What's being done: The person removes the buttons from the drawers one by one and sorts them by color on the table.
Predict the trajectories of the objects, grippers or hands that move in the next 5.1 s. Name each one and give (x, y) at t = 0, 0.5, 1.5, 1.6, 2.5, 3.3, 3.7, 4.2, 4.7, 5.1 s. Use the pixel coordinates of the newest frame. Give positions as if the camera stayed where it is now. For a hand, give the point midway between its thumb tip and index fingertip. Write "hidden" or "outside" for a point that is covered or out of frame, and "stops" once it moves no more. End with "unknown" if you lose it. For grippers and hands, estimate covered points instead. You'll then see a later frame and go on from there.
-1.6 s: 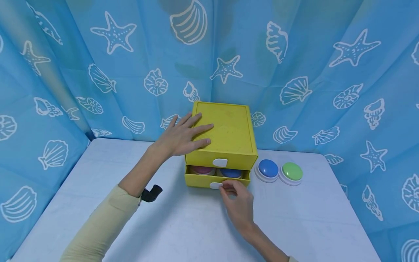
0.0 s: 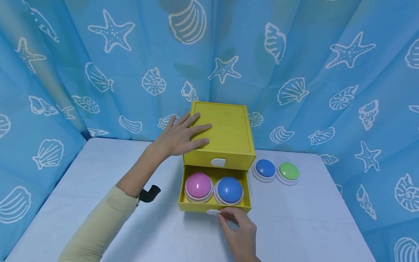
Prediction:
pink dome button: (198, 187) (198, 187) (198, 187) (198, 187) (198, 187) (198, 187) (198, 187) (200, 190) (201, 190) (209, 188)
right hand: (222, 210) (222, 217) (230, 208) (233, 205) (212, 185) (206, 187) (203, 187) (199, 189) (198, 189) (203, 186)

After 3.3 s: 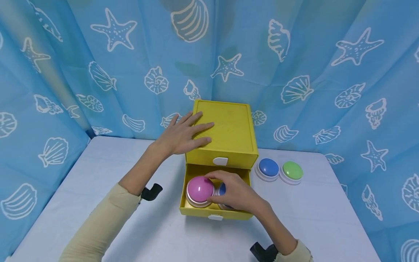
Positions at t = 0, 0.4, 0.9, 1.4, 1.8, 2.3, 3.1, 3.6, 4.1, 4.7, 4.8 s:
pink dome button: (200, 191) (200, 191) (200, 191) (200, 191) (205, 188) (221, 184) (276, 181) (303, 177) (316, 174) (322, 178) (323, 178)
right hand: (208, 186) (205, 186) (201, 188) (200, 188) (205, 185) (221, 180) (275, 176) (300, 172) (313, 170) (320, 172) (320, 172)

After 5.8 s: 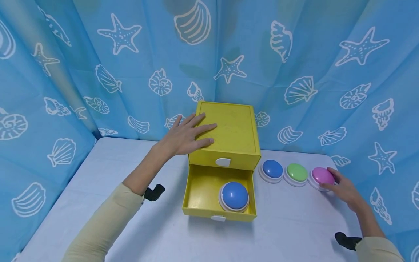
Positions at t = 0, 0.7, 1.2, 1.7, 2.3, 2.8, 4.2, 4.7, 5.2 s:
blue dome button: (234, 196) (234, 196) (234, 196) (234, 196) (234, 196) (234, 196) (233, 195) (234, 188) (251, 184)
right hand: (322, 173) (316, 167) (285, 173) (257, 186) (239, 190) (238, 192) (234, 194) (236, 185) (255, 181)

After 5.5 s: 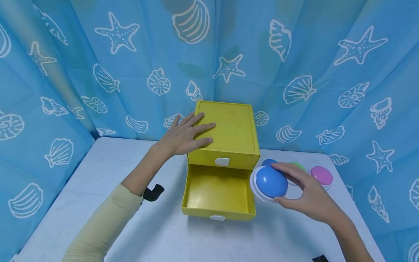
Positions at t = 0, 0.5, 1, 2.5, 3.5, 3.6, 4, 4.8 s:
blue dome button: (270, 183) (283, 188) (280, 192) (275, 193) stops
right hand: (272, 180) (285, 183) (282, 188) (276, 187) (271, 187) (269, 191) (247, 216) (228, 221)

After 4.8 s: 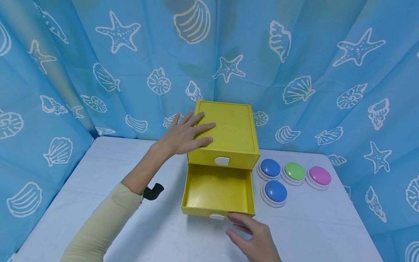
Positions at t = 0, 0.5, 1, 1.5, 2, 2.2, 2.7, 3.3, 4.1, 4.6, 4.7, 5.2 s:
yellow drawer with white handle: (218, 191) (218, 191) (218, 187) (219, 183) (219, 180) (219, 178) (218, 175) stops
right hand: (228, 220) (225, 219) (225, 209) (226, 200) (226, 191) (226, 187) (225, 177) (225, 176) (221, 185) stops

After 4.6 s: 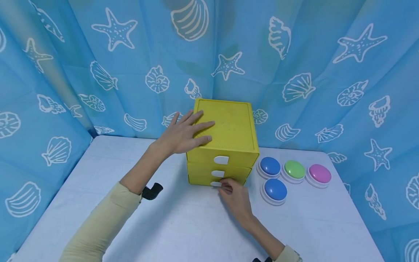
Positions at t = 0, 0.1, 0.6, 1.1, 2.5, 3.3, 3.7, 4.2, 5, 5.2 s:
yellow drawer with white handle: (216, 181) (216, 181) (216, 182) (216, 185) (216, 195) (215, 199) stops
right hand: (221, 184) (221, 184) (222, 184) (221, 190) (221, 208) (220, 220) (227, 216) (236, 200) (229, 201) (229, 200)

